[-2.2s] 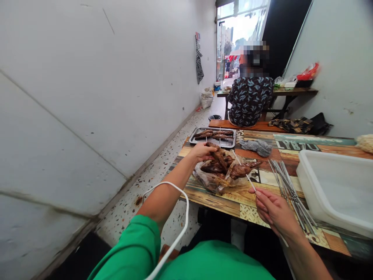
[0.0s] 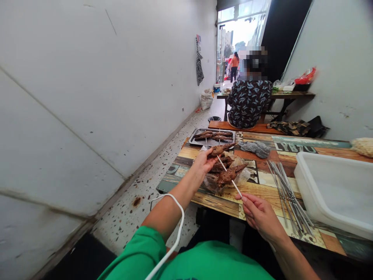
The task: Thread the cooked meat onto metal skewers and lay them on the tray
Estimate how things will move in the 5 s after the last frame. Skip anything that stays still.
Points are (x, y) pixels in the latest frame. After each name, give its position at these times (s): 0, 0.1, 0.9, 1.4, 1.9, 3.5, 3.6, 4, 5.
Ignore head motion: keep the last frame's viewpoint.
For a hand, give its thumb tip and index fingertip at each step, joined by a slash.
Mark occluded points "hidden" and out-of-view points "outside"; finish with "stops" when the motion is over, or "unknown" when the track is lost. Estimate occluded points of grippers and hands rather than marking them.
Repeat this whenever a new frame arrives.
metal skewer: (238, 191) (238, 191) (240, 191) (242, 192) (242, 190) (242, 181) (242, 181) (241, 179) (231, 142)
cooked meat piece: (230, 175) (230, 175) (231, 175) (232, 175) (233, 174) (235, 168) (236, 168) (233, 167) (225, 136)
cooked meat piece: (220, 150) (220, 150) (220, 150) (220, 151) (223, 151) (230, 156) (231, 157) (230, 158) (224, 133)
left hand: (212, 150)/(212, 147) (212, 150)/(212, 147) (213, 151)/(213, 147) (213, 151)/(214, 147) (217, 150)/(215, 147) (224, 155)/(223, 153) (224, 156)/(223, 153) (223, 157)/(223, 154) (208, 152)/(210, 151)
right hand: (241, 196)/(235, 198) (241, 197)/(234, 198) (243, 198)/(236, 199) (245, 198)/(237, 199) (244, 196)/(238, 197) (244, 190)/(239, 191) (244, 189)/(239, 190) (242, 185)/(237, 187) (233, 141)/(232, 148)

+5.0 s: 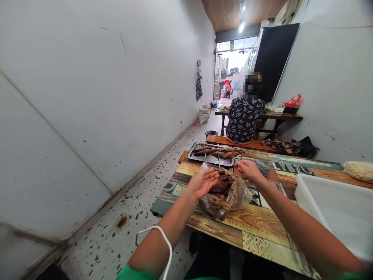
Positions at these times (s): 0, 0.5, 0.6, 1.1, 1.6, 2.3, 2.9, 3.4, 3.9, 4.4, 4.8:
metal skewer: (234, 162) (220, 154) (220, 155) (223, 161) stops
cooked meat piece: (227, 155) (218, 152) (218, 153) stops
metal skewer: hidden hidden hidden hidden hidden (285, 208) (268, 212) (252, 224) stops
cooked meat piece: hidden hidden hidden hidden (224, 180) (218, 170) (220, 173) (220, 172) (223, 172) (226, 174) (229, 176)
left hand: (211, 171)/(213, 170) (207, 171)/(209, 168) (207, 172)/(208, 167) (215, 179)/(218, 174) (222, 188)/(221, 184) (219, 174)/(217, 169) (217, 171)/(218, 169) (214, 169)/(216, 168) (217, 170)/(218, 168) (221, 173)/(221, 170) (223, 176)/(224, 172)
right hand: (234, 161)/(234, 167) (217, 156)/(221, 155) (218, 157)/(221, 156) (241, 169)/(242, 171) (287, 221)/(287, 225) (287, 214)/(287, 217) (269, 215)/(260, 210) (254, 228)/(241, 223) (254, 227)/(240, 221) (254, 227)/(241, 221) (252, 221)/(243, 219)

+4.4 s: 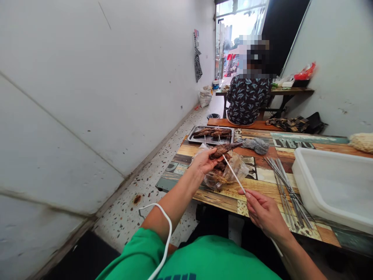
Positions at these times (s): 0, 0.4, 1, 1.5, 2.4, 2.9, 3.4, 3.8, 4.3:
metal skewer: (244, 191) (245, 191) (244, 190) (241, 186) (252, 168) (251, 178) (252, 184) (244, 184) (239, 186)
cooked meat piece: (222, 151) (225, 153) (225, 152) (226, 153) (244, 152) (242, 162) (243, 167) (237, 168) (231, 170)
cooked meat piece: hidden hidden hidden hidden hidden (218, 157) (216, 144) (218, 138) (219, 146)
left hand: (217, 150)/(217, 147) (219, 153)/(220, 149) (218, 150)/(219, 148) (219, 150)/(220, 149) (219, 154)/(220, 153) (217, 162)/(218, 157) (219, 144)/(217, 139) (213, 133)/(209, 133) (211, 146)/(211, 143)
right hand: (244, 193)/(235, 191) (243, 189)/(237, 189) (242, 189)/(236, 188) (239, 184)/(232, 183) (250, 172)/(248, 173) (252, 182)/(247, 183) (254, 188)/(248, 190) (249, 194)/(243, 196) (242, 193)/(236, 196)

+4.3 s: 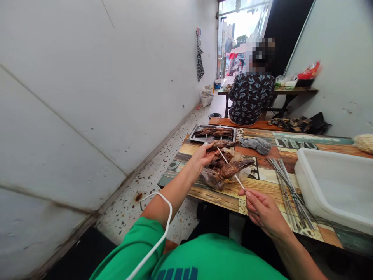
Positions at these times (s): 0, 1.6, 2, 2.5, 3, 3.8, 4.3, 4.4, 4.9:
cooked meat piece: (221, 145) (222, 142) (223, 142) (223, 143) (220, 143) (221, 142) (219, 141) (219, 139) (219, 136)
right hand: (244, 192)/(238, 194) (244, 193)/(237, 194) (245, 195)/(238, 195) (244, 196)/(237, 196) (250, 200)/(241, 200) (247, 195)/(239, 195) (243, 193)/(236, 193) (243, 191)/(235, 190) (248, 192)/(240, 192)

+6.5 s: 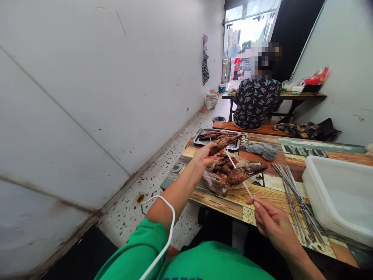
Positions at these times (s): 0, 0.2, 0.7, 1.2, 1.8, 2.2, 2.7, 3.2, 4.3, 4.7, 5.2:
metal skewer: (248, 191) (248, 192) (243, 187) (243, 183) (242, 183) (243, 179) (243, 177) (245, 171) hidden hidden (211, 142)
cooked meat piece: (241, 175) (240, 175) (237, 173) (236, 170) (236, 169) (237, 165) (238, 163) (241, 160) hidden hidden (210, 137)
cooked meat piece: (223, 143) (223, 145) (223, 147) (227, 148) (229, 149) (231, 150) (233, 152) (236, 150) hidden hidden (211, 134)
right hand: (253, 203)/(243, 201) (253, 201)/(244, 200) (250, 195)/(241, 199) (249, 194)/(241, 199) (247, 195)/(240, 195) (247, 190)/(240, 189) (246, 185)/(240, 185) (245, 178)/(241, 179) unknown

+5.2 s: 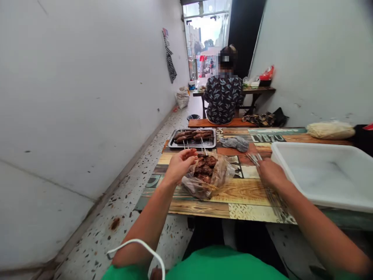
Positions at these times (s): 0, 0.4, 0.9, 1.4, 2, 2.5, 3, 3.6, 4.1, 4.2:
metal skewer: hidden hidden (261, 166) (250, 181) (234, 204) (236, 198) (237, 199) (236, 200) (236, 196) (235, 195)
cooked meat piece: hidden hidden hidden hidden hidden (199, 165) (202, 164) (197, 160) (200, 154) (201, 155)
left hand: (196, 158)/(196, 152) (204, 168)/(208, 167) (190, 171)/(191, 171) (192, 169)/(196, 170) (189, 176)/(194, 169) (191, 172)/(197, 167) (196, 171)/(199, 167) (195, 159)/(196, 153) (202, 154)/(202, 148) (203, 156)/(204, 149)
right hand: (257, 166)/(256, 167) (264, 175)/(261, 178) (263, 169)/(261, 169) unknown

